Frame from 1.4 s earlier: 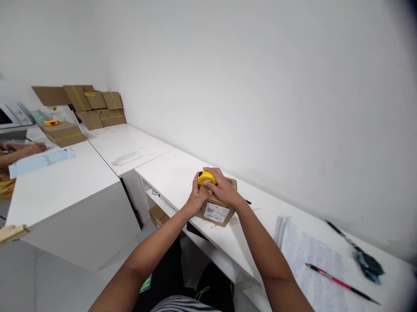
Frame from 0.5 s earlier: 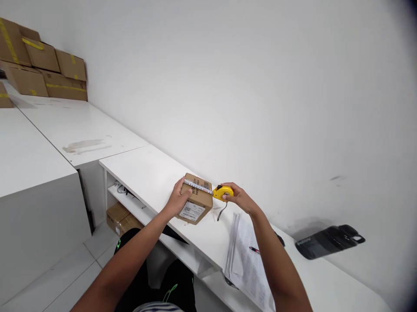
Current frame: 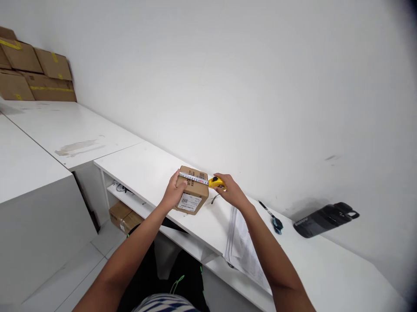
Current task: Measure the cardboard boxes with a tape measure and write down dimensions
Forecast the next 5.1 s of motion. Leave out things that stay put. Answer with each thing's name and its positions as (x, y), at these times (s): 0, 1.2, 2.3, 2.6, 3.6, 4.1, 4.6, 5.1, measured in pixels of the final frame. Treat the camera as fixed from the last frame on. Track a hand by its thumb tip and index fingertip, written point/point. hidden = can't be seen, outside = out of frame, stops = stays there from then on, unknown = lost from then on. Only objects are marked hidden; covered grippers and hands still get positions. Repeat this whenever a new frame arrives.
yellow tape measure: (216, 183) (214, 190) (223, 188) (229, 181) (198, 168) (207, 172) (224, 179) (224, 180)
left hand: (185, 181)/(178, 170) (180, 187)/(183, 170) stops
right hand: (217, 188)/(214, 176) (212, 188)/(210, 186) (223, 185)/(222, 182) (226, 179)/(227, 174) (192, 170)/(194, 160) (202, 173)/(201, 169) (221, 179)/(217, 175) (222, 178)/(218, 176)

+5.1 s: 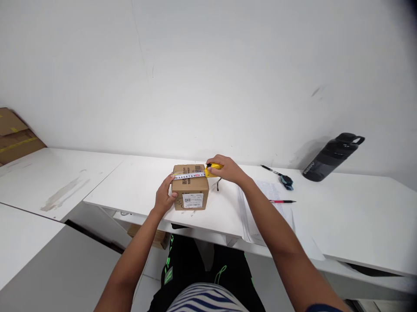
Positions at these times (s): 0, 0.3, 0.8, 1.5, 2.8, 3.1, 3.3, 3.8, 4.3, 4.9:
right hand: (211, 168)/(206, 167) (213, 168)/(209, 166) (210, 171)/(207, 168) (210, 167)/(209, 168) (208, 176)/(210, 172) (205, 172)/(212, 173) (201, 175)/(211, 170) (204, 178)/(209, 170) (204, 178)/(207, 171) (203, 177)/(205, 170)

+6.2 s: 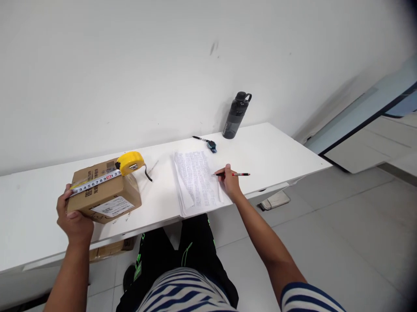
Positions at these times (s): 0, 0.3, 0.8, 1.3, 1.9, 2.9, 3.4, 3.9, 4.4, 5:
small cardboard box with shipping label: (104, 191) (106, 191) (105, 191) (106, 192) (105, 191) (100, 203) (98, 210) (78, 221) (98, 203) (98, 203)
yellow tape measure: (130, 163) (130, 163) (130, 163) (130, 163) (130, 163) (130, 163) (129, 172) (110, 208) (114, 211) (110, 205)
red and black pen: (233, 174) (225, 175) (226, 175) (226, 175) (227, 176) (184, 184) stops
right hand: (223, 165)/(216, 177) (212, 173)/(220, 182) (214, 173)/(217, 182) (215, 174)/(218, 182) (215, 174)/(220, 183) (210, 176)/(207, 167) (117, 186)/(108, 168) (73, 238)/(81, 213) (74, 236)/(89, 211) (69, 227)/(89, 202)

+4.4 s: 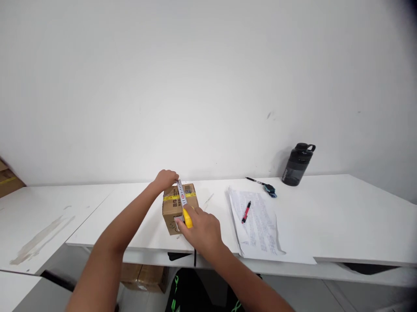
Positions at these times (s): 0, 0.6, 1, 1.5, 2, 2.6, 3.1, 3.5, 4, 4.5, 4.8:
small cardboard box with shipping label: (177, 208) (179, 207) (179, 210) (178, 210) (180, 210) (179, 211) (178, 234) (181, 236) (180, 229) (180, 230) (180, 236)
yellow tape measure: (188, 218) (186, 212) (188, 215) (188, 215) (191, 214) (208, 199) (165, 207) (159, 212) (202, 215) (191, 214) (163, 210)
left hand: (176, 182)/(177, 184) (189, 185)/(187, 186) (188, 185)/(186, 187) (188, 186)/(186, 187) (188, 184)/(187, 185) (183, 185)/(180, 192) (145, 209)/(150, 209) (159, 228)/(154, 216) (158, 224)/(155, 215) stops
right hand: (179, 218)/(185, 207) (176, 212)/(183, 202) (177, 213)/(184, 202) (182, 215)/(188, 203) (187, 214)/(190, 202) (201, 202)/(207, 189) (165, 217)/(156, 203) (157, 221)/(150, 202) (204, 225)/(194, 207) (189, 222)/(180, 196) (160, 216)/(155, 193)

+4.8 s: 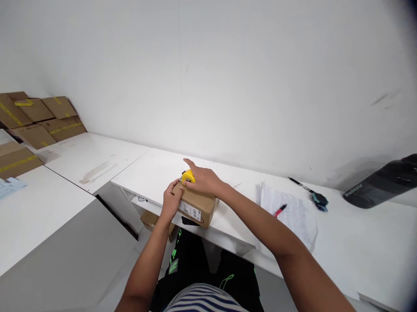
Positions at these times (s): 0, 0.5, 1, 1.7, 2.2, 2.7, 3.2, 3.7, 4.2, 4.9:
small cardboard box with shipping label: (198, 205) (204, 168) (211, 185) stops
yellow tape measure: (188, 178) (222, 181) (253, 222) (286, 237) (286, 239) (285, 239) (285, 238) (285, 236) (284, 239) (268, 246)
red and black pen: (280, 211) (280, 211) (288, 204) (329, 233) (333, 232) (328, 232) (327, 232) (330, 233) (334, 237) (305, 232)
left hand: (182, 187)/(181, 180) (197, 171)/(191, 165) (264, 225)/(249, 213) (292, 248)/(287, 230) (294, 252)/(289, 234) (292, 251)/(287, 233) (293, 249)/(286, 231) (293, 249)/(285, 229) (294, 253)/(286, 232) (277, 273)/(267, 228)
right hand: (186, 182)/(185, 160) (214, 187)/(234, 162) (286, 211)/(284, 197) (325, 218)/(310, 219) (317, 215)/(314, 229) (308, 219)/(317, 234) (310, 219)/(318, 235) (311, 220)/(319, 236) (313, 223)/(320, 239) (286, 220)/(303, 201)

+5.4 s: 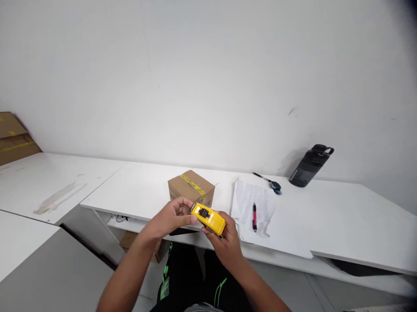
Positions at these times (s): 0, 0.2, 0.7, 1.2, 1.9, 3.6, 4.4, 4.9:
small cardboard box with shipping label: (192, 191) (192, 191) (192, 191) (192, 191) (192, 191) (176, 178) (180, 188) (178, 183)
yellow tape measure: (208, 218) (212, 218) (211, 198) (221, 173) (201, 174) (212, 181) (174, 165) (197, 170)
left hand: (200, 222)/(195, 211) (189, 185)/(186, 192) (191, 174)/(182, 177) (171, 172)/(171, 172) (184, 190)/(178, 198) (173, 167)/(169, 170) (168, 172)/(164, 169) (167, 171)/(165, 167)
right hand: (203, 230)/(214, 213) (209, 227)/(215, 211) (210, 204)/(217, 187) (226, 175)/(223, 169) (206, 173)/(202, 168) (209, 181)/(211, 174) (170, 171)/(175, 166) (193, 175)/(196, 170)

